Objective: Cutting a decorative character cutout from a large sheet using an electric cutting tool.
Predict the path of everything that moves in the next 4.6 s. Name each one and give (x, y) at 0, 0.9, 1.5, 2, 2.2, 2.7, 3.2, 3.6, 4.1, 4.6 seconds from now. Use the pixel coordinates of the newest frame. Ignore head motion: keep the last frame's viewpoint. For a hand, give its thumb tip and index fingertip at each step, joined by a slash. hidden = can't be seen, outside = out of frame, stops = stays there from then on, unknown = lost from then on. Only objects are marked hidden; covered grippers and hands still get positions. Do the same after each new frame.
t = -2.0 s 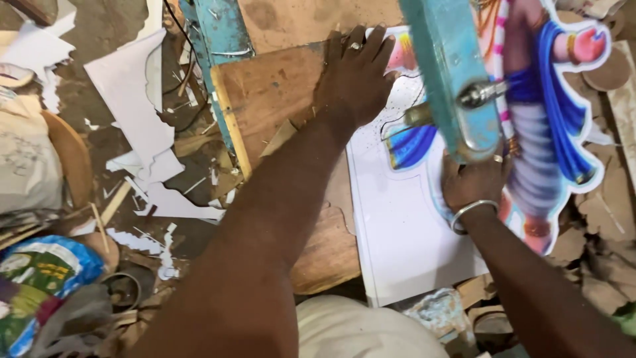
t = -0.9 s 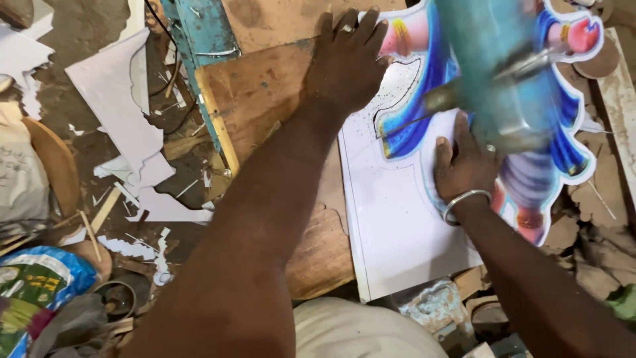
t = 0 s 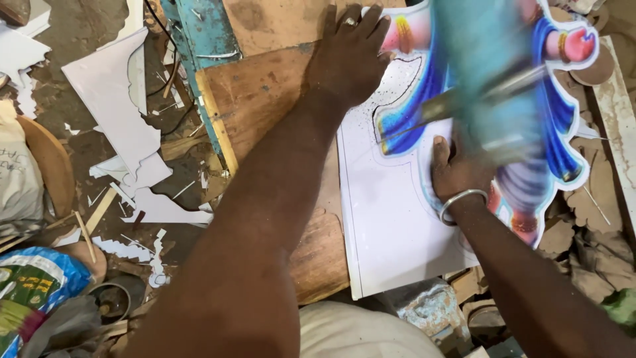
white sheet printed with a Krishna figure: (477, 111) (481, 108) (469, 124) (473, 109) (467, 120) (475, 109) (461, 130) (456, 144) (436, 154) (433, 156)
left hand: (390, 56)/(385, 15) (390, 50)/(386, 10) (389, 47)/(386, 12) (353, 165)/(327, 139) (350, 178)/(325, 152) (336, 203)/(308, 178) (309, 186)/(294, 156) (285, 147)/(275, 113) (259, 94)/(256, 63) (254, 76)/(248, 48)
right hand: (437, 141)/(457, 119) (441, 137)/(452, 124) (406, 154)/(419, 125) (394, 126)/(407, 90) (383, 83)/(389, 45) (383, 31)/outside (369, 58)/(372, 11) (381, 69)/(388, 19) (383, 65)/(404, 22) (384, 63)/(406, 24)

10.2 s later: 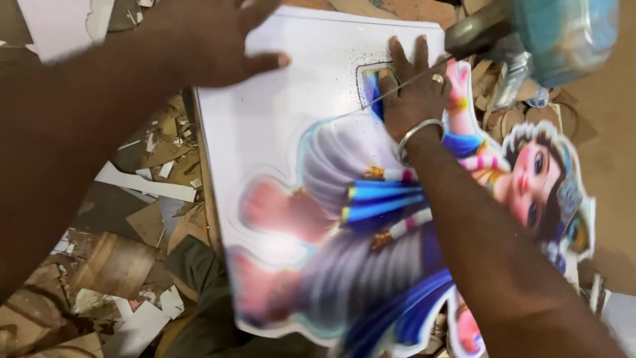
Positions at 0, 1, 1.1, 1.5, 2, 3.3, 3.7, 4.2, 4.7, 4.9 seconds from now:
white sheet printed with a Krishna figure: (409, 174) (471, 104) (470, 101) (451, 99) (449, 93) (448, 96) (446, 96) (450, 93) stops
right hand: (382, 76)/(395, 39) (348, 81)/(332, 33) (346, 79)/(329, 31) (342, 78)/(323, 34) (340, 75)/(320, 34) (345, 64)/(327, 22) (347, 57)/(331, 14) (353, 46)/outside (355, 42)/outside (355, 41)/outside

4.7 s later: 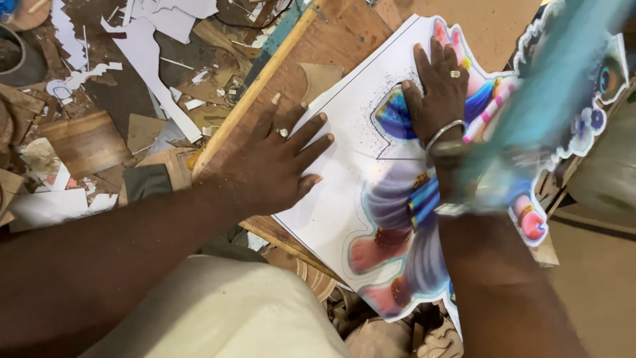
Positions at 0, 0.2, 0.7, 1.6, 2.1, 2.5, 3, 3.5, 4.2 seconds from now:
left hand: (317, 178)/(328, 135) (320, 179)/(329, 134) (324, 181)/(332, 136) (319, 195)/(325, 144) (321, 180)/(329, 128) (321, 169)/(330, 118) (319, 168)/(332, 118) (326, 167)/(337, 115) (328, 162)/(340, 111)
right hand: (404, 85)/(418, 48) (404, 85)/(418, 48) (403, 83)/(417, 46) (392, 90)/(403, 49) (400, 78)/(414, 39) (404, 74)/(419, 37) (406, 76)/(423, 40) (411, 74)/(429, 36) (412, 72)/(428, 37)

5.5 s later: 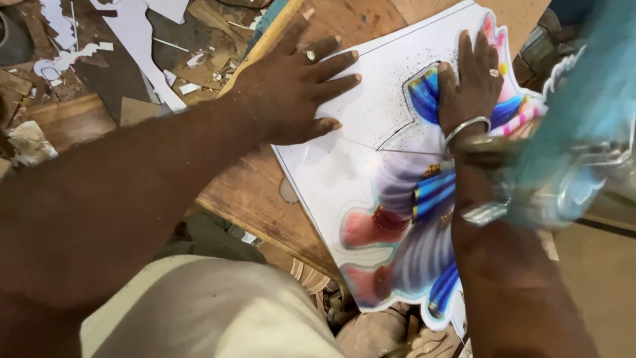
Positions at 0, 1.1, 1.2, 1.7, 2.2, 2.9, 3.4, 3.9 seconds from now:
white sheet printed with a Krishna figure: (460, 161) (449, 180) (448, 183) (450, 198) (434, 224) (442, 230) (433, 245) (431, 251)
left hand: (338, 124)/(356, 76) (353, 96)/(355, 37) (356, 94)/(359, 34) (362, 102)/(366, 43) (362, 112)/(373, 54) (366, 108)/(373, 60) (369, 104)/(381, 58) (378, 99)/(386, 60)
right hand: (441, 66)/(465, 33) (440, 102)/(465, 66) (442, 100)/(469, 67) (444, 120)/(472, 99) (387, 194)/(418, 171) (389, 196)/(412, 187) (384, 200)/(410, 192) (375, 204)/(399, 199)

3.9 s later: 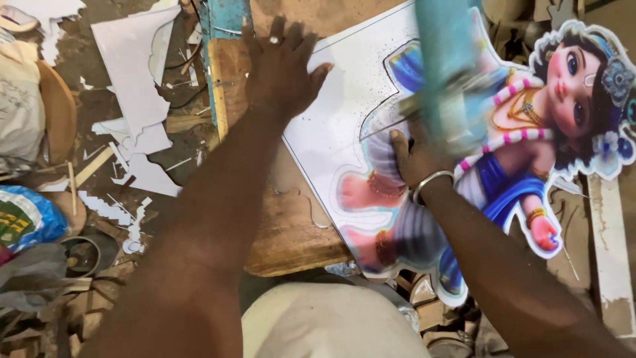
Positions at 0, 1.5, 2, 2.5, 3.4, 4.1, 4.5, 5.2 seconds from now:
white sheet printed with a Krishna figure: (462, 134) (440, 155) (440, 156) (441, 156) (445, 129) (442, 95) (439, 90) (421, 88)
left hand: (329, 67)/(311, 34) (336, 48)/(324, 16) (335, 46)/(323, 16) (338, 45)/(327, 17) (316, 60)/(304, 12) (296, 91)/(272, 40) (290, 112)/(267, 66) (264, 121)/(246, 83)
right hand: (393, 136)/(411, 114) (383, 139)/(398, 134) (382, 138)/(402, 122) (387, 141)/(409, 115) (407, 135)/(405, 117) (425, 103)/(406, 74) (418, 93)/(393, 60) (374, 206)/(390, 167)

